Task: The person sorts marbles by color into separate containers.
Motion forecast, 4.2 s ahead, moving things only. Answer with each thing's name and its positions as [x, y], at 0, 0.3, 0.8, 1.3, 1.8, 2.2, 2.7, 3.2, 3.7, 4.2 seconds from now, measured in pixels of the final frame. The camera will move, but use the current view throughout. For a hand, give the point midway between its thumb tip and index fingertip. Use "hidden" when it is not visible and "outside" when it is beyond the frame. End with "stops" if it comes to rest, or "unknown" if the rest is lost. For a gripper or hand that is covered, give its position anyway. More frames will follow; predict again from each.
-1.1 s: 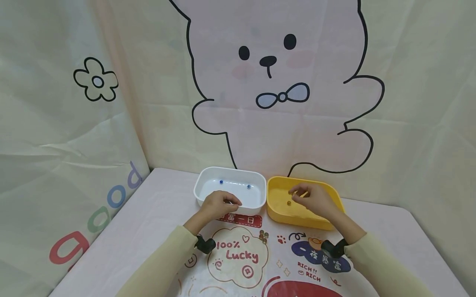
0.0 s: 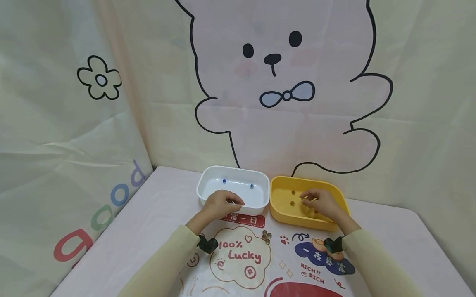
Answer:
right hand: [305, 201] [306, 204] [306, 206] [306, 206] [309, 206] [312, 205] [306, 206] [298, 210] [286, 223] [276, 234]

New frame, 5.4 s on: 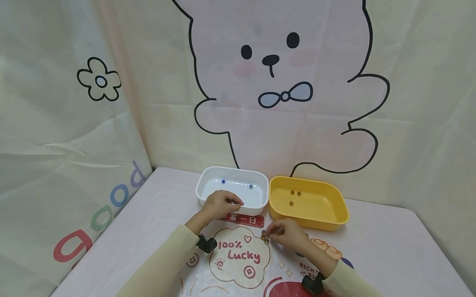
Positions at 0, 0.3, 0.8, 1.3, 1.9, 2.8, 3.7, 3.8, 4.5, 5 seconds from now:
amber glass marble: [268, 234] [268, 234] [268, 234] [268, 235] [268, 235] [271, 233] [276, 222] [278, 220] [285, 208] [289, 200]
right hand: [272, 238] [272, 237] [272, 238] [271, 239] [271, 238] [274, 236] [279, 226] [280, 223] [288, 211] [293, 202]

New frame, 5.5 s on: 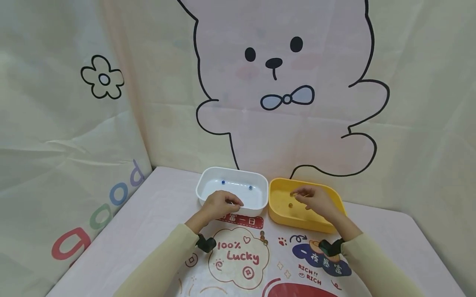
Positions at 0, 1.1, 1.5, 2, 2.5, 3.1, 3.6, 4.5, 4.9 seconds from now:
amber glass marble: [293, 195] [300, 198] [301, 202] [301, 203] [300, 203] [300, 196] stops
right hand: [298, 196] [305, 202] [306, 205] [305, 206] [304, 207] [307, 206] [308, 207] [298, 214] [289, 222]

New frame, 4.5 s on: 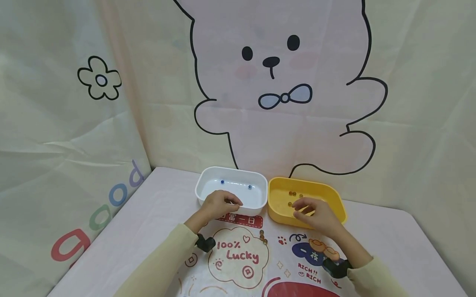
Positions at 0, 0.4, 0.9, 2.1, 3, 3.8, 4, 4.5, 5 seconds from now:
right hand: [297, 212] [288, 221] [278, 232] [269, 244] [269, 244] [268, 245] [268, 245] [269, 245] [272, 243]

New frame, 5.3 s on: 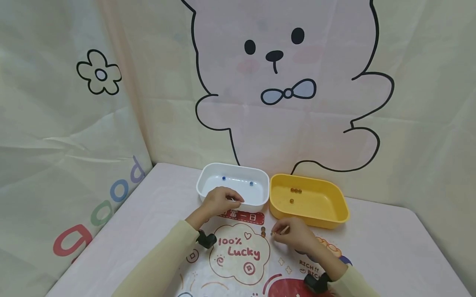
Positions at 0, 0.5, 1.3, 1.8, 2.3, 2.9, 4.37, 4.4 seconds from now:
amber glass marble: [273, 234] [280, 228] [288, 212] [291, 204] [293, 201] [293, 200] [305, 197] [305, 197]
right hand: [276, 238] [284, 230] [295, 212] [297, 204] [297, 202] stops

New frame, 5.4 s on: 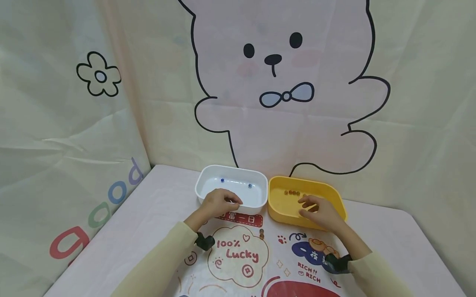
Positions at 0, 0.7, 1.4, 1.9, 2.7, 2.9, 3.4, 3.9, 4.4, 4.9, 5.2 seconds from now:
right hand: [303, 209] [297, 216] [278, 229] [272, 235] [266, 240] stops

